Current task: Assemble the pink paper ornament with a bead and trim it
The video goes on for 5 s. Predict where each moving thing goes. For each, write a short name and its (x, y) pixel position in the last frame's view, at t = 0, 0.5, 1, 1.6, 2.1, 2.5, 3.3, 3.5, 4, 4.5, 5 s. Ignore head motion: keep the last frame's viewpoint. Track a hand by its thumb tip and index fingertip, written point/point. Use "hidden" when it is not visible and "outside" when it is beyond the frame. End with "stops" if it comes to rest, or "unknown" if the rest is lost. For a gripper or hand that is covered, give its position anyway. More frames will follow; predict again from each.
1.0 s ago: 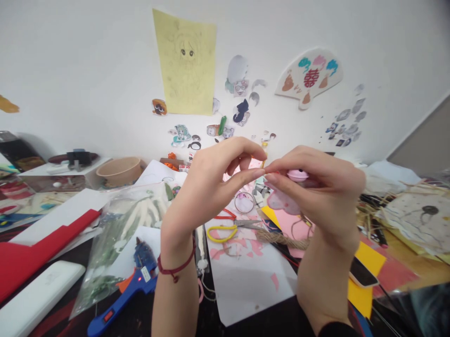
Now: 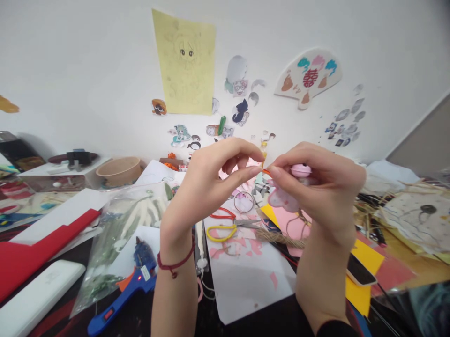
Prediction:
pink paper flower ornament with twine loop: (284, 198) (284, 201) (289, 200) (271, 187) (255, 163) (253, 153) (258, 149) (269, 153) (284, 148) (298, 160) (295, 160)
pink bell bead: (301, 170) (292, 168) (286, 168) (272, 165) (249, 142) (232, 132) (235, 132) (246, 138) (257, 159) (272, 163) (271, 164)
left hand: (265, 167)/(263, 165) (273, 163)/(272, 159) (258, 141)/(258, 148) (255, 150)/(251, 152) (258, 142)/(250, 144) (234, 133)/(239, 120) (241, 138)/(241, 124) (251, 147)/(250, 129) (262, 169)/(261, 153) (287, 178)/(282, 176) (283, 171)/(280, 177)
right hand: (271, 167)/(273, 175) (269, 165)/(264, 164) (269, 170)/(260, 155) (250, 171)/(271, 113) (256, 167)/(264, 124) (265, 150)/(269, 157) (263, 140)/(254, 165) (272, 138)/(242, 167) (295, 140)/(293, 142) (309, 143)/(308, 140) (308, 143)/(304, 139)

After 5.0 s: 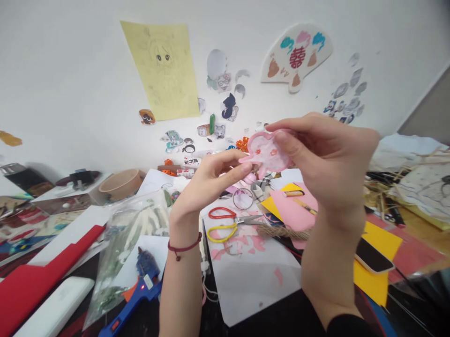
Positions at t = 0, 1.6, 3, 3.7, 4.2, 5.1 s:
pink paper flower ornament with twine loop: (267, 154) (282, 194) (267, 168) (255, 173) (254, 174) (259, 172)
scissors with red and yellow handles: (236, 222) (240, 230) (197, 245) (202, 248) stops
left hand: (258, 167)/(258, 173) (237, 227)/(235, 214) (210, 255)/(184, 244) (215, 260)/(193, 246) (216, 261)/(195, 249) (216, 261)/(196, 256)
right hand: (276, 134)/(270, 131) (270, 203)/(281, 210) (232, 183)/(241, 194) (232, 191)/(244, 210) (232, 189)/(239, 206) (233, 189)/(250, 213)

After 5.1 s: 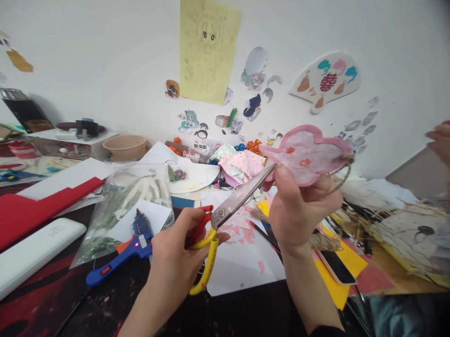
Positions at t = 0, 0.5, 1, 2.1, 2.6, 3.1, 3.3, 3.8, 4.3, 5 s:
pink paper flower ornament with twine loop: (308, 156) (302, 152) (298, 156) (287, 155) (292, 151) (278, 146) (271, 137) (288, 117) (271, 103) (280, 105)
pink bell bead: hidden hidden hidden hidden hidden hidden hidden (278, 148) (263, 145) (270, 146)
scissors with red and yellow handles: (217, 218) (207, 215) (211, 215) (211, 217) (200, 209) (186, 185) (204, 144) (243, 111) (217, 118) (227, 105)
left hand: (225, 231)/(205, 224) (210, 230)/(196, 209) (221, 229)/(202, 214) (212, 230)/(200, 227) (204, 227)/(189, 222) (201, 203)/(189, 184) (231, 153)/(212, 149) (276, 123)/(256, 115) (261, 112)/(235, 111) (286, 105)/(241, 114)
right hand: (276, 166)/(282, 192) (275, 161)/(275, 174) (270, 168)/(270, 179) (259, 169)/(262, 179) (264, 163)/(266, 176) (263, 159)/(266, 175) (271, 151)/(271, 174) (289, 143)/(284, 139) (270, 142)/(263, 139) (274, 146)/(275, 135)

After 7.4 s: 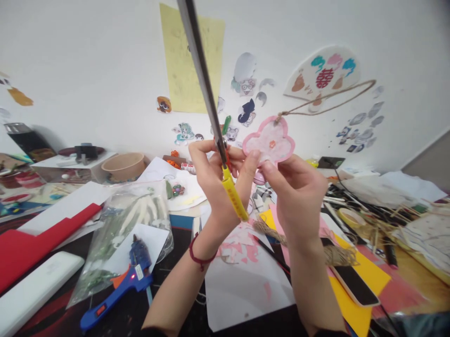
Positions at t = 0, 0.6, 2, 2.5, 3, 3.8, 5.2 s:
pink paper flower ornament with twine loop: (269, 143) (267, 143) (271, 146) (282, 153) (291, 159) (283, 160) (336, 167)
pink bell bead: (259, 177) (259, 176) (260, 183) (271, 193) (273, 199) (260, 191) (291, 175)
scissors with red and yellow handles: (222, 154) (216, 151) (209, 144) (218, 141) (228, 149) (242, 160) (254, 145)
left hand: (269, 147)/(227, 150) (269, 144)/(229, 150) (270, 144)/(228, 148) (276, 150)/(240, 144) unknown
right hand: (261, 163)/(263, 164) (260, 165)/(256, 168) (266, 177)/(257, 173) (263, 188)/(267, 189) (270, 192)/(268, 189) (268, 172)/(290, 137) (345, 154)/(344, 167)

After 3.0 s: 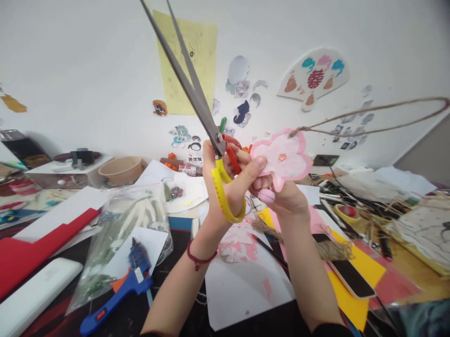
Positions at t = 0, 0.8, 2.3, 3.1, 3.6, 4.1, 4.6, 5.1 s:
pink paper flower ornament with twine loop: (282, 157) (275, 158) (323, 163) (274, 192) (275, 191) (288, 189) (289, 189) (300, 189)
pink bell bead: (266, 196) (254, 188) (281, 172) (272, 174) (267, 175) (268, 175) (270, 174) (275, 178)
scissors with red and yellow handles: (222, 150) (236, 160) (246, 145) (259, 149) (264, 152) (280, 163) (268, 153) (273, 159)
right hand: (263, 189)/(262, 187) (261, 171)/(280, 136) (329, 150)/(330, 163) (283, 175)/(287, 159) (273, 179)/(273, 179) (279, 175)/(283, 175) (276, 177)/(281, 179) (281, 178)/(284, 181)

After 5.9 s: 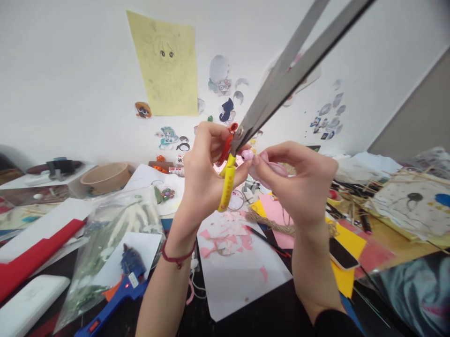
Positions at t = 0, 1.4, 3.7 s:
scissors with red and yellow handles: (238, 139) (239, 138) (249, 142)
left hand: (263, 162)/(232, 144) (265, 168)/(233, 146) (273, 167)/(239, 146)
right hand: (257, 156)/(258, 162) (255, 157)/(257, 161) (252, 159)/(248, 164)

